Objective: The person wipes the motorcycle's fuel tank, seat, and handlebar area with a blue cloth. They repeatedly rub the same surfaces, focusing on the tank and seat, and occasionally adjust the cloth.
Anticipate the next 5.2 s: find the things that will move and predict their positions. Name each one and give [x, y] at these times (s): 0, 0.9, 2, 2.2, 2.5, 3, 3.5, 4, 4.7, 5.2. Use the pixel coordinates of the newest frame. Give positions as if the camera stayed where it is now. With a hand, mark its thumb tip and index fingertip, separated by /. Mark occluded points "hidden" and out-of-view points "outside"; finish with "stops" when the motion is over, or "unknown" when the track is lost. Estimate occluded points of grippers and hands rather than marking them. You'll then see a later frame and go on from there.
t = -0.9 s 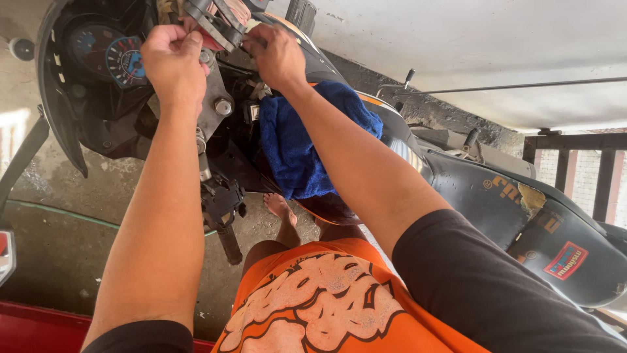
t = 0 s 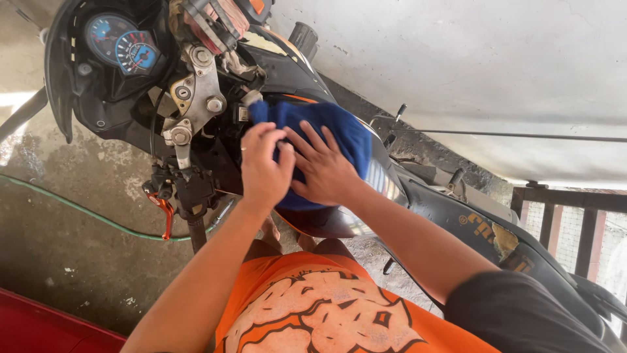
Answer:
blue cloth: [315, 149] [319, 167] [311, 130] [300, 124] [356, 144] [317, 129] [333, 137] [370, 189] [346, 192] [355, 234]
left hand: [283, 145]/[280, 132] [338, 189]/[335, 154] [313, 163]/[302, 137] [319, 164]/[306, 134] [338, 154]/[320, 122] [333, 156]/[308, 123] [330, 155]/[304, 125] [331, 157]/[307, 127] [346, 286]/[342, 257] [332, 254]/[330, 245]
right hand: [294, 185]/[287, 146] [339, 191]/[347, 150] [280, 121]/[291, 96] [295, 151]/[291, 116] [376, 165]/[368, 151] [324, 188]/[322, 160] [329, 155]/[327, 133] [366, 198]/[371, 189] [363, 272]/[350, 268] [402, 246]/[368, 223]

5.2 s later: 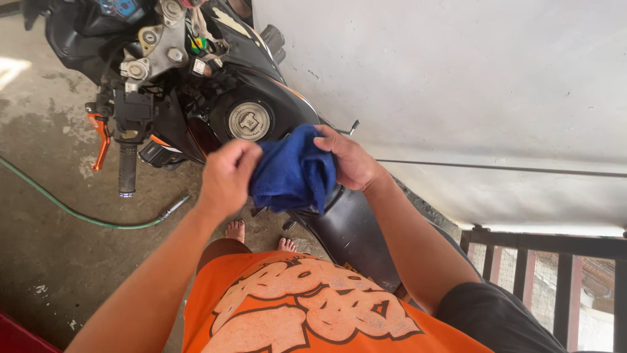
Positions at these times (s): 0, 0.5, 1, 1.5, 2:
blue cloth: [292, 172] [262, 133] [260, 134] [268, 109] [277, 110]
left hand: [260, 155]/[261, 153] [213, 108]/[223, 95] [232, 124]/[235, 114] [227, 95]/[229, 86] [258, 90]/[257, 88]
right hand: [316, 138]/[296, 136] [310, 113]/[306, 76] [253, 160]/[245, 134] [247, 134]/[241, 106] [249, 139]/[249, 119]

